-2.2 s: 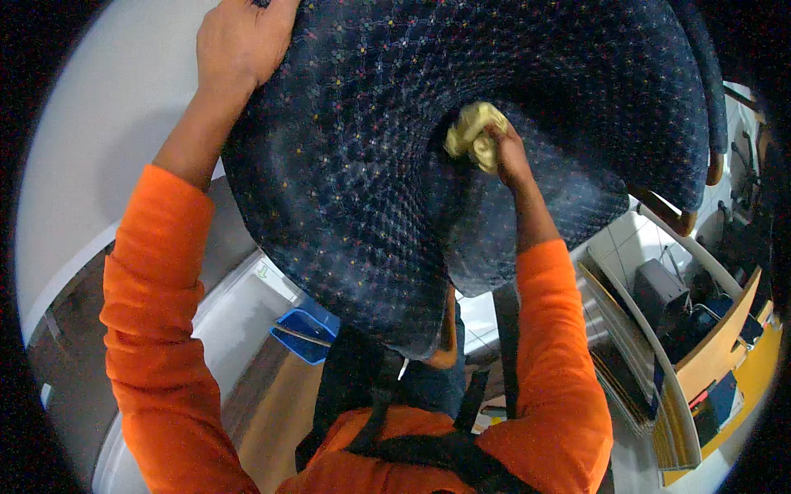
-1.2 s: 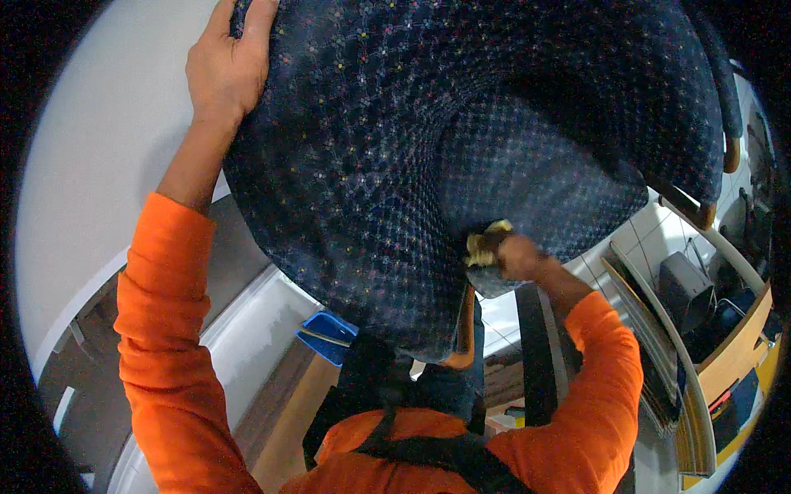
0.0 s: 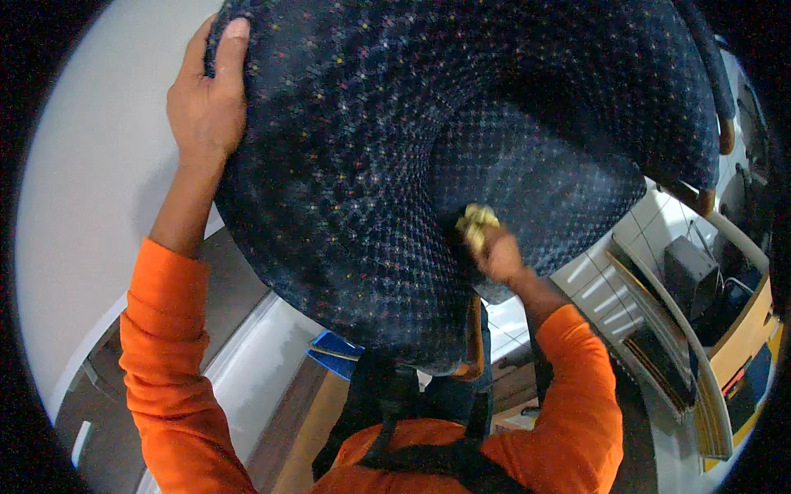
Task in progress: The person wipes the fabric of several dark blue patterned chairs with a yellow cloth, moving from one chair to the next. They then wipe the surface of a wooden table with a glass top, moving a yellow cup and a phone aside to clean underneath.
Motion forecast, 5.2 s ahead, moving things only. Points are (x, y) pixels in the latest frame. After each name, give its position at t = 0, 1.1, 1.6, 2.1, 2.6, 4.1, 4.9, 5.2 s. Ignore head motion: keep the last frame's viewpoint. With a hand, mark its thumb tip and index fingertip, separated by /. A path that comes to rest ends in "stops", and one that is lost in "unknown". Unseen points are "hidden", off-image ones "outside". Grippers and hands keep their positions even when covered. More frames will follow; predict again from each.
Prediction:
yellow cloth: (477, 226) (491, 109) (526, 106) (538, 148) (548, 190) (489, 302) (545, 290) (529, 279)
left hand: (234, 24)/(215, 16) (238, 21)/(220, 13) (242, 16)/(220, 13) (254, 6)/(231, 2) (257, 22)/(232, 13) (231, 19)/(214, 16) (209, 19)/(209, 9) (205, 18)/(207, 5)
right hand: (474, 230)/(476, 219) (448, 137)/(455, 108) (502, 136)/(508, 109) unknown

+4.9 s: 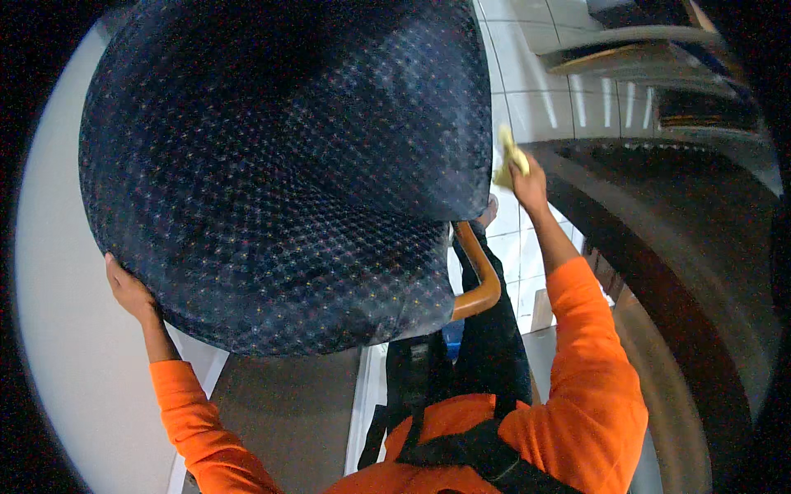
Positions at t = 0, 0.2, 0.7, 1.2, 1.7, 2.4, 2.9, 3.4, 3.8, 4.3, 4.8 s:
yellow cloth: (510, 157) (485, 164) (473, 201) (464, 165) (466, 17) (357, 138) (411, 147) (427, 89) (467, 112) (485, 118) (495, 124)
right hand: (509, 170)/(510, 153) (479, 199)/(472, 170) (473, 213)/(475, 200) (462, 166)/(465, 157) (442, 30)/(464, 6) (376, 152)/(354, 128) (430, 157)/(418, 143) (440, 106)/(433, 80) (465, 121)/(472, 99) (480, 124)/(488, 109) (492, 130)/(502, 120)

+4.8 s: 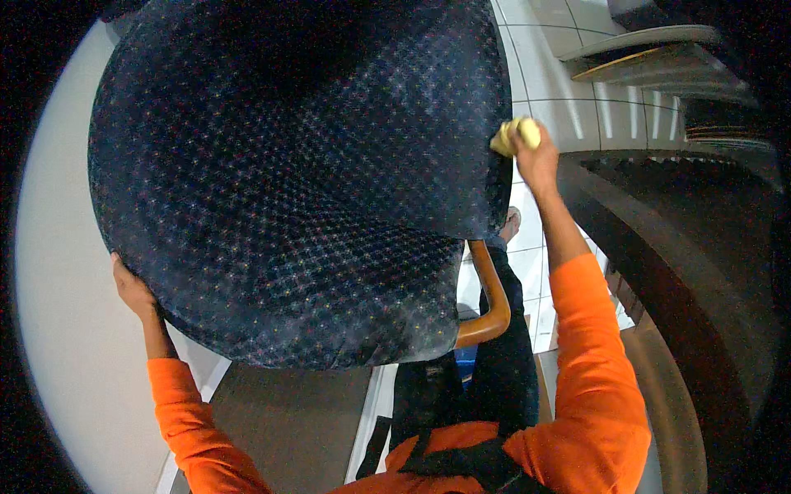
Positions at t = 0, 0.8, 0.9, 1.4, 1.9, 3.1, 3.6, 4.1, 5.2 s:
yellow cloth: (515, 136) (499, 232) (512, 241) (483, 254) (415, 350) (381, 354) (445, 278) (448, 309) (379, 327)
left hand: (118, 256)/(119, 249) (118, 258)/(119, 251) (119, 255)/(122, 247) (118, 252)/(121, 245) (124, 239)/(123, 244) (388, 375)/(368, 363) (453, 329)/(439, 319) (451, 339)/(439, 331) (360, 362)/(350, 357)
right hand: (512, 142)/(523, 132) (502, 234)/(505, 219) (516, 232)/(516, 222) (481, 268)/(479, 259) (407, 375)/(397, 350) (387, 346)/(379, 317) (436, 249)/(453, 237) (425, 270)/(442, 261) (353, 259)/(372, 245)

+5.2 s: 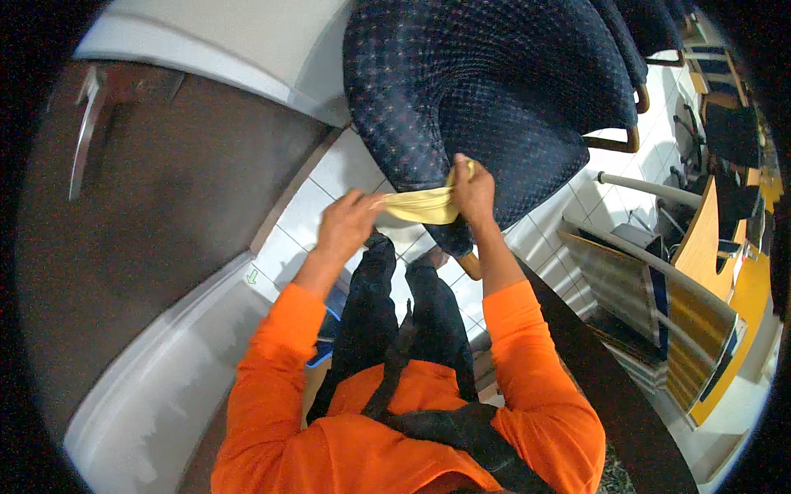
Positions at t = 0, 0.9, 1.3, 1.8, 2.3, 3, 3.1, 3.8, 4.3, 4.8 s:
yellow cloth: (423, 205) (443, 200) (448, 217) (470, 247) (393, 107) (463, 255) (462, 243) (447, 129) (426, 174) (419, 141)
left hand: (385, 211)/(390, 199) (397, 217)/(401, 209) (411, 241)/(411, 236) (428, 258)/(428, 253) (331, 88)/(326, 83) (421, 284)/(423, 274) (428, 277)/(432, 262) (398, 50)/(362, 13) (386, 55)/(357, 23) (390, 60)/(362, 22)
right hand: (460, 159)/(461, 167) (478, 178)/(481, 188) (486, 207)/(486, 216) (507, 238)/(510, 244) (465, 89)/(459, 108) (503, 234)/(497, 239) (508, 243)/(498, 238) (453, 115)/(463, 110) (428, 152)/(438, 150) (423, 138)/(433, 134)

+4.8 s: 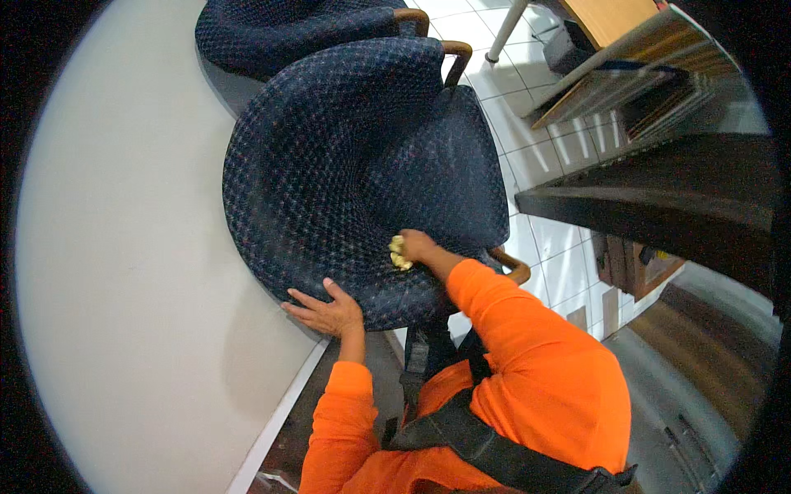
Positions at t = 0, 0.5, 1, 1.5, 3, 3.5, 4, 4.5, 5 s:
yellow cloth: (399, 252) (507, 271) (523, 375) (543, 392) (470, 409) (499, 407) (496, 408) (474, 381) (485, 396)
left hand: (326, 279)/(288, 288) (328, 272)/(287, 282) (347, 315)/(306, 315) (490, 333)/(477, 310) (507, 271)/(533, 244) (493, 295)/(500, 268) (584, 285)/(586, 265) (622, 297)/(624, 280) (602, 312)/(604, 294)
right hand: (398, 249)/(398, 236) (516, 245)/(521, 240) (529, 363)/(532, 363) (533, 386)/(533, 384) (473, 410)/(464, 415) (499, 410)/(504, 407) (506, 412)/(496, 407) (484, 385)/(478, 382) (489, 401)/(486, 401)

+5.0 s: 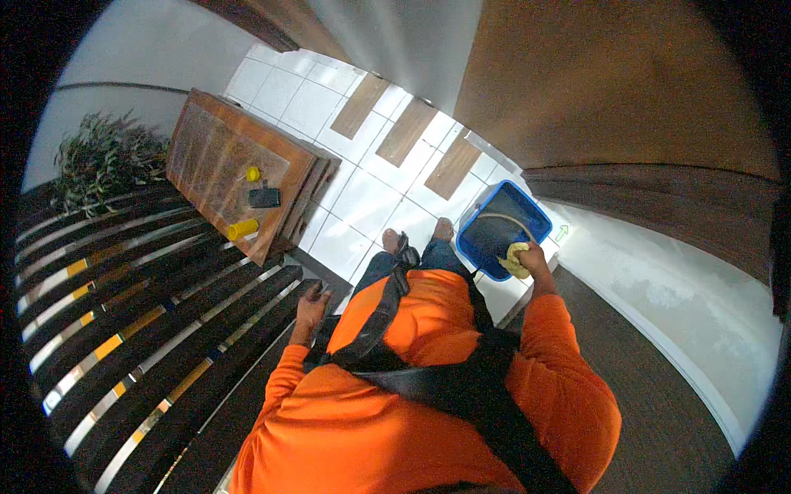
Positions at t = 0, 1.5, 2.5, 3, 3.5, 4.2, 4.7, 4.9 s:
yellow cloth: (514, 259) hidden hidden hidden hidden (268, 83) (187, 127) (182, 127)
left hand: (333, 292)/(324, 284) (378, 295)/(370, 293) (361, 284)/(352, 287) (342, 286)/(333, 284) (332, 283)/(327, 286) (241, 124)/(242, 128) (177, 155)/(185, 156) (163, 157)/(173, 155)
right hand: (519, 251)/(523, 248) (485, 282)/(487, 278) (499, 265)/(503, 264) (514, 283)/(516, 271) (515, 237)/(518, 235) (267, 59)/(276, 75) (178, 117)/(193, 129) (178, 114)/(191, 124)

